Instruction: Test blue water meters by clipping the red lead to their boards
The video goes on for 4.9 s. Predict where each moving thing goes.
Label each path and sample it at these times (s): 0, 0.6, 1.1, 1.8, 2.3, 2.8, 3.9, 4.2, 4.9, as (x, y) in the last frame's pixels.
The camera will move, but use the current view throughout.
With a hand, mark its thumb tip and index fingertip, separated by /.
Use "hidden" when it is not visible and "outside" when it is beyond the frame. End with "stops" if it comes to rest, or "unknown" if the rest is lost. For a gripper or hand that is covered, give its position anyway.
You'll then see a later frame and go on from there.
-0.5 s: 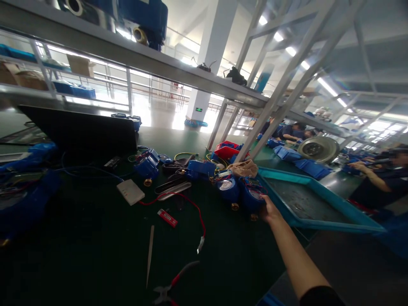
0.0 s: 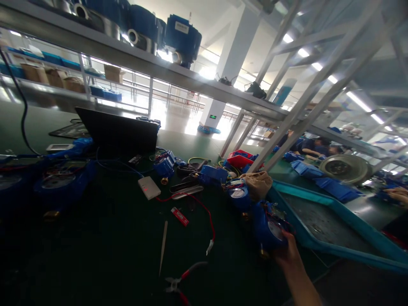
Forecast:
blue water meter: (270, 227) (146, 298) outside outside outside outside outside stops
red test lead with clip: (203, 205) (203, 205) (203, 205) (197, 200) (184, 205) (184, 204) (177, 198) stops
right hand: (278, 224)/(272, 224) (164, 294)/(159, 275) (177, 269)/(180, 261) (195, 234)/(197, 234) (166, 245)/(166, 233) (153, 262)/(145, 256) (148, 261)/(139, 261) (149, 263)/(141, 261) (143, 265)/(136, 264)

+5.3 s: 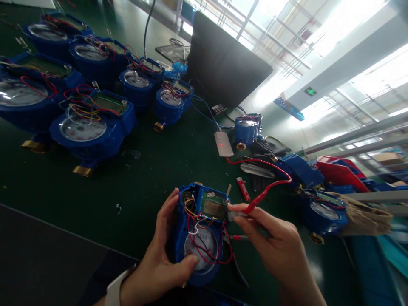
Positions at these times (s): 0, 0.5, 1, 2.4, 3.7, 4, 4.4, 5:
blue water meter: (201, 234) (200, 233) (200, 234) (208, 225) (203, 225) stops
red test lead with clip: (288, 178) (289, 184) (290, 185) (290, 193) (289, 183) (287, 184) stops
left hand: (196, 254)/(178, 198) (194, 255)/(177, 198) (195, 254)/(177, 198) (232, 257)/(236, 243) (221, 279)/(213, 285) (216, 278)/(212, 286) (213, 275)/(212, 285) (215, 274)/(209, 286)
right hand: (238, 218)/(230, 210) (239, 219)/(233, 210) (240, 219)/(235, 211) (266, 238)/(260, 230) (244, 220)/(239, 213) stops

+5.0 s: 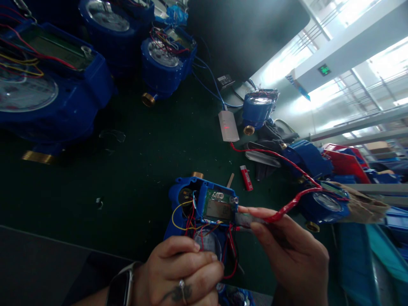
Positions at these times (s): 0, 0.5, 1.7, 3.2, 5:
blue water meter: (202, 226) (203, 227) (202, 227) (202, 227) (191, 234)
red test lead with clip: (316, 184) (317, 185) (321, 186) (320, 178) (292, 176)
right hand: (248, 221)/(247, 213) (248, 223)/(246, 214) (249, 223)/(249, 217) (249, 221)/(247, 213) (255, 196)/(252, 199)

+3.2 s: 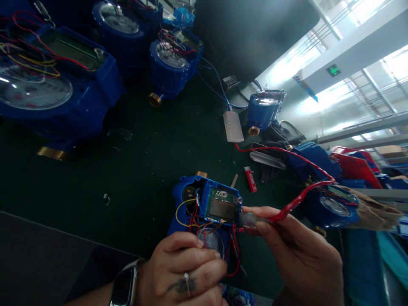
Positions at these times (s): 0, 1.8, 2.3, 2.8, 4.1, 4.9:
blue water meter: (205, 226) (194, 232) stops
red test lead with clip: (329, 178) (304, 178) stops
metal tweezers: (234, 181) (234, 181) (238, 194) (267, 236) (316, 225) (360, 253)
right hand: (253, 222)/(251, 213) (259, 197)/(256, 200) (230, 197)/(230, 203) (213, 224)/(216, 219) (274, 224)/(275, 208) (282, 233)/(285, 233)

